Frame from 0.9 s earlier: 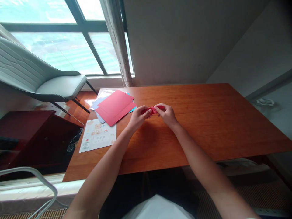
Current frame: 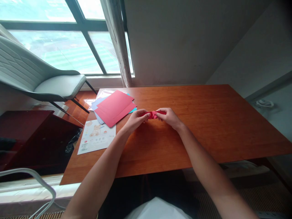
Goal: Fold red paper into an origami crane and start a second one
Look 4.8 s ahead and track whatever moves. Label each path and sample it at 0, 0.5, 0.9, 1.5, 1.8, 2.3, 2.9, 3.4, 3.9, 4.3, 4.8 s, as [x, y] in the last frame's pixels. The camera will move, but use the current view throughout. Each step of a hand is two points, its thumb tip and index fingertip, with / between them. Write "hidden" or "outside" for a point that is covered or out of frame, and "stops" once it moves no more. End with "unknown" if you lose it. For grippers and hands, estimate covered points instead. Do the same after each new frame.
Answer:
red origami crane: [153, 115] [153, 115] [152, 114] [151, 116] [151, 114] [150, 109] [149, 106] [149, 107] [150, 106] [150, 107] [150, 109]
left hand: [152, 115]/[151, 118] [152, 116]/[150, 120] [148, 115]/[147, 119] [145, 115]/[145, 121] [143, 112]/[140, 119] [138, 108]/[137, 117] [132, 106]/[136, 113] [131, 106]/[136, 114] [143, 105]/[138, 99] [148, 110]/[147, 107] [148, 110]/[149, 109]
right hand: [154, 114]/[153, 117] [156, 113]/[155, 117] [158, 112]/[157, 116] [159, 112]/[160, 119] [160, 110]/[162, 118] [165, 104]/[166, 115] [166, 104]/[166, 112] [166, 103]/[165, 112] [164, 105]/[163, 108] [162, 106]/[160, 109] [161, 106]/[159, 105]

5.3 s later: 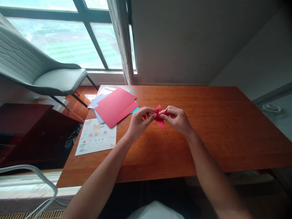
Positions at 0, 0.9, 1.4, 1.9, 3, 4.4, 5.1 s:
red origami crane: [159, 116] [159, 120] [158, 121] [157, 119] [158, 114] [161, 110] [154, 116]
left hand: [159, 115]/[158, 114] [158, 115]/[156, 114] [157, 115]/[155, 118] [156, 113]/[154, 116] [158, 114]/[155, 113] [150, 107]/[152, 111] [155, 113]/[154, 114]
right hand: [160, 116]/[160, 118] [158, 117]/[165, 124] [158, 118]/[160, 121] [159, 117]/[159, 119] [160, 114]/[160, 115] [162, 114]/[161, 111] [159, 114]/[158, 111]

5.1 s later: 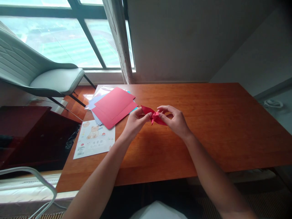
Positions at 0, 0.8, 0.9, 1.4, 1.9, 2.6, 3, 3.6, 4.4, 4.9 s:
red origami crane: [154, 116] [155, 114] [155, 116] [157, 114] [157, 113] [153, 109] [152, 106] [149, 107] [155, 120] [156, 121]
left hand: [154, 113]/[153, 114] [153, 115]/[151, 114] [155, 117]/[154, 118] [156, 115]/[156, 119] [153, 114]/[152, 118] [142, 106]/[144, 115] [139, 104]/[141, 113] [134, 101]/[137, 109] [146, 107]/[143, 117] [147, 108]/[144, 115]
right hand: [158, 114]/[157, 111] [158, 113]/[161, 112] [157, 115]/[159, 114] [160, 109]/[159, 112] [163, 109]/[163, 112] [165, 107]/[165, 113] [167, 105]/[165, 111] [164, 110]/[164, 112] [164, 113]/[161, 106] [162, 115]/[160, 114]

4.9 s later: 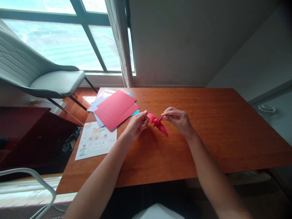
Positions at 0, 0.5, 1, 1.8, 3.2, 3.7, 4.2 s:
red origami crane: [157, 123] [162, 115] [183, 109] [183, 107] [184, 108] [180, 105] [172, 91]
right hand: [163, 118]/[161, 116] [168, 111]/[168, 112] [190, 105]/[189, 108] [190, 112]/[189, 110] [194, 112]/[192, 113] [186, 103]/[184, 104] [177, 90]/[174, 90]

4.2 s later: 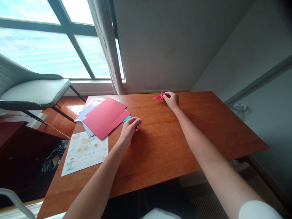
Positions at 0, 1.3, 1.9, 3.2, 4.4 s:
red origami crane: [161, 97] [167, 95] [167, 95] [168, 95] [166, 95]
right hand: [165, 95]/[163, 96] [170, 94]/[169, 93] [171, 94]/[169, 93] [171, 91]/[171, 93] [168, 95]/[169, 97]

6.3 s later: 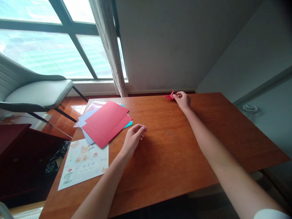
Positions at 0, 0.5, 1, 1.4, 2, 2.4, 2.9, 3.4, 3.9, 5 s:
left hand: [146, 128]/[147, 131] [146, 127]/[147, 131] [146, 127]/[147, 131] [146, 127]/[147, 131] [146, 127]/[147, 131] [146, 127]/[147, 131] [149, 130]/[148, 136] [148, 131]/[148, 137] [125, 127]/[124, 119] [112, 124]/[111, 125]
right hand: [174, 95]/[175, 95] [176, 95]/[176, 95] [175, 96]/[174, 95] [175, 96]/[174, 95] [176, 95]/[175, 95] [181, 93]/[180, 92] [148, 128]/[150, 136] [148, 130]/[149, 137] [147, 132]/[148, 138] [147, 133]/[148, 139]

